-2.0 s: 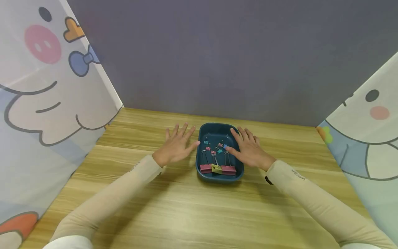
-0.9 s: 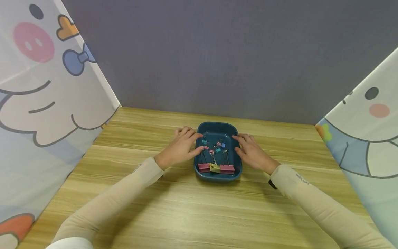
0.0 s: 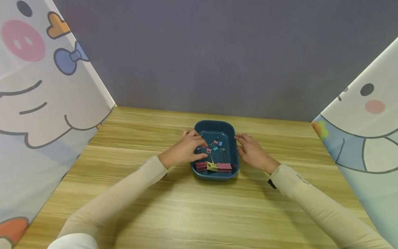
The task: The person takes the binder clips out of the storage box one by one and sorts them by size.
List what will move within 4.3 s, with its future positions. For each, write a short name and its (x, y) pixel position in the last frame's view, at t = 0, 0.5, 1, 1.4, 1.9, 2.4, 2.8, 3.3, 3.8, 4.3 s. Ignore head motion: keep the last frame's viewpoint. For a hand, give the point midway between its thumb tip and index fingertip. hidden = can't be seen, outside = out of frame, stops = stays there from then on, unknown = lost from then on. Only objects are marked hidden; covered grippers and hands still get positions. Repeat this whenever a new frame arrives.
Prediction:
large yellow binder clip: (212, 167) (212, 167) (212, 167) (215, 167) (214, 168) (213, 164) (211, 153) (207, 144) (200, 140) (189, 135)
left hand: (206, 154) (210, 162) (212, 168) (212, 170) (211, 171) (210, 164) (207, 155) (201, 147) (193, 142) (182, 137)

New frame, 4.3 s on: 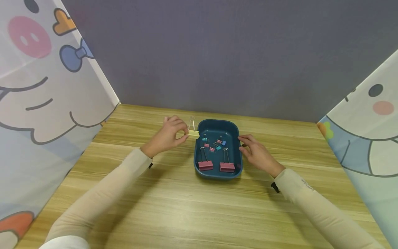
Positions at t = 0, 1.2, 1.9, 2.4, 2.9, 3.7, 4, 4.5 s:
large yellow binder clip: (193, 133) (181, 135) (181, 137) (183, 138) stops
left hand: (186, 136) (175, 137) (175, 139) (177, 141) (178, 140) (182, 137) (188, 136) (201, 143)

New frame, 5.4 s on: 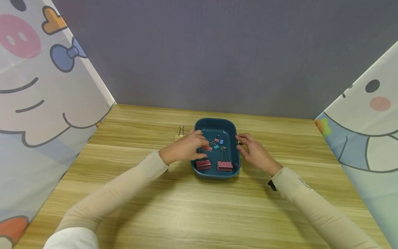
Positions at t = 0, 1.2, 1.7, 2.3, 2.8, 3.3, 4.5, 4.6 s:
large pink binder clip: (203, 164) (205, 164) (207, 163) (207, 162) (208, 159) (210, 151) (183, 138) (179, 136)
left hand: (206, 157) (202, 169) (205, 167) (203, 166) (205, 163) (206, 153) (177, 140) (174, 139)

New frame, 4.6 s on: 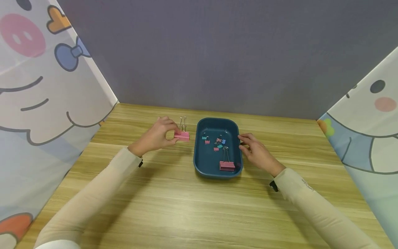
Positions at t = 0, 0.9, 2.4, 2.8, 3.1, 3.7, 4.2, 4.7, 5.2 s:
large pink binder clip: (182, 136) (169, 132) (168, 138) stops
left hand: (176, 138) (163, 134) (164, 139) (165, 140) (165, 136) (177, 135) (192, 137) (207, 145) (218, 153)

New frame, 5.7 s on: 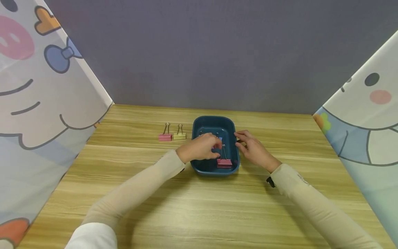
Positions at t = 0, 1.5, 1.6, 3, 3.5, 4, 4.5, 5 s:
large pink binder clip: (225, 163) (224, 165) (224, 165) (203, 148) (186, 142) (165, 136) (152, 136) (149, 139)
left hand: (220, 156) (221, 169) (220, 168) (197, 150) (180, 144) (157, 138) (143, 139) (140, 141)

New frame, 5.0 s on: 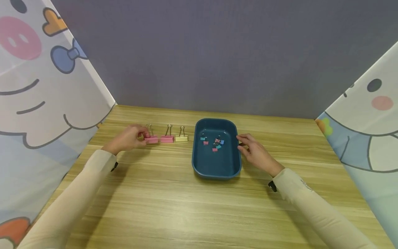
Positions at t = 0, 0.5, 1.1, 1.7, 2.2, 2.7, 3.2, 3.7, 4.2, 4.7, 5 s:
left hand: (142, 142) (143, 142) (146, 141) (146, 139) (156, 135) (175, 134) (193, 140) (206, 142) (215, 145) (217, 150) (216, 150)

